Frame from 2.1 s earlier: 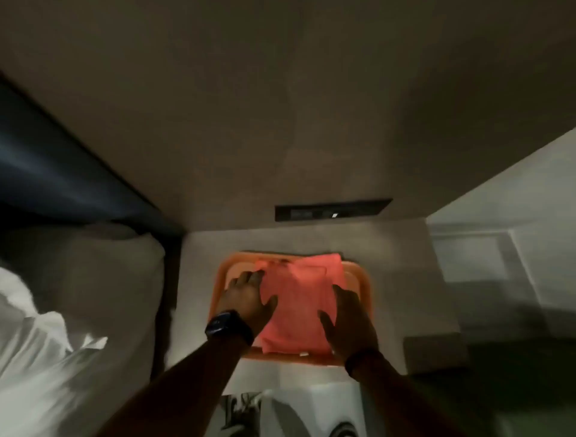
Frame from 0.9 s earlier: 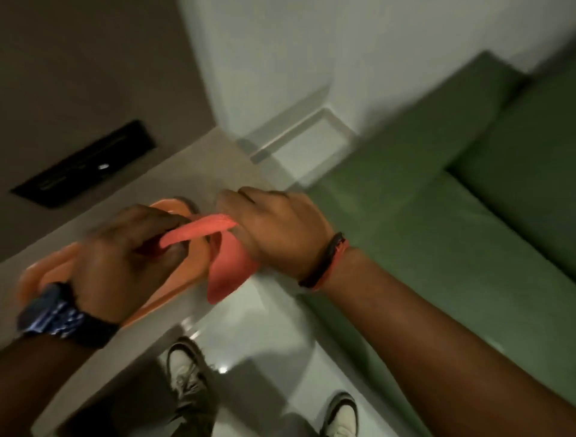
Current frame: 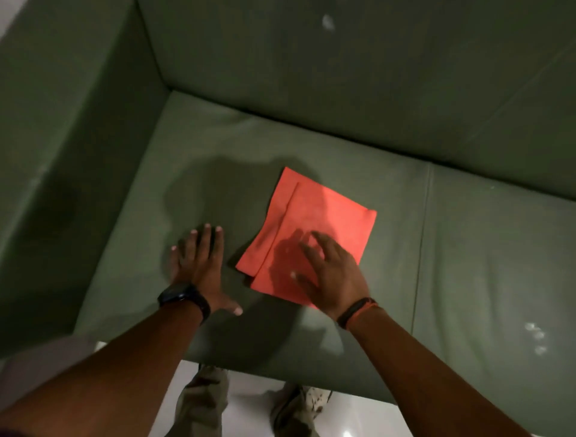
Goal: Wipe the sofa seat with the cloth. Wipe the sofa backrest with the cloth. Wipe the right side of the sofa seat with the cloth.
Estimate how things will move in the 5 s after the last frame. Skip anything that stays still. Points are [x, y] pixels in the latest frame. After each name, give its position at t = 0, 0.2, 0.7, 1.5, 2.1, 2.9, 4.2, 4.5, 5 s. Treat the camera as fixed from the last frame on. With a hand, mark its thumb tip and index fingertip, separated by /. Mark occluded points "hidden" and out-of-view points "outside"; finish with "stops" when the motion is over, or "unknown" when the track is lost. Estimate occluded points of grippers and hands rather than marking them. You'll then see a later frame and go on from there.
orange-red cloth: [309, 234] [303, 234] [290, 246] [280, 247] [372, 66] outside outside [559, 316] [538, 316]
left hand: [241, 313]/[213, 227] [244, 311]/[209, 223] [242, 290]/[209, 221] [240, 320]/[217, 225] [334, 18]/[325, 26] [286, 33]/outside outside [506, 378]/[511, 290] [499, 371]/[464, 281]
right hand: [295, 275]/[303, 242] [272, 251]/[291, 221] [269, 270]/[278, 229] [298, 280]/[297, 273] outside [333, 22]/outside outside outside [542, 334]/[555, 303]

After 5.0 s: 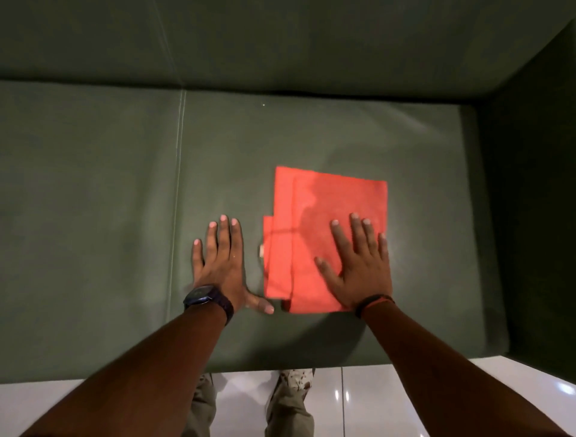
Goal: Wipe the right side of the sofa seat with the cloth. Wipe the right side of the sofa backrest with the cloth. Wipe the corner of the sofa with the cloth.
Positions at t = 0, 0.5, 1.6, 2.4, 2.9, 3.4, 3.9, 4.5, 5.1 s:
orange-red cloth: [328, 240] [308, 243] outside outside outside [292, 135] [245, 127] outside outside
left hand: [272, 311]/[228, 220] [267, 335]/[242, 232] outside outside outside [258, 169]/[240, 143] [140, 180]/[113, 139] outside outside
right hand: [322, 258]/[337, 221] [316, 329]/[317, 272] outside outside outside [271, 148]/[291, 113] [205, 119]/[241, 106] outside outside

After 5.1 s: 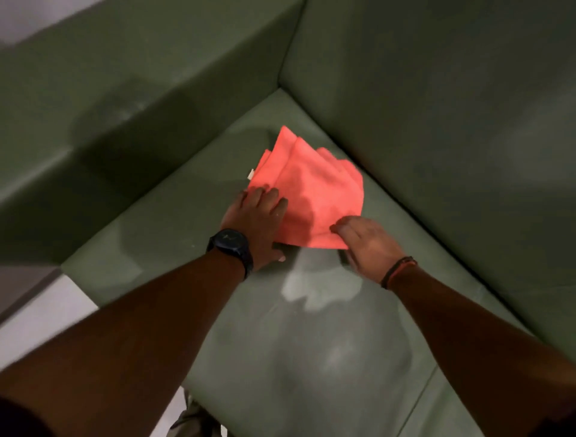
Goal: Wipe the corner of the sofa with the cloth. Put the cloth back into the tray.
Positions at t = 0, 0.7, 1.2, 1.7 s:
orange-red cloth: [309, 191] hidden outside outside

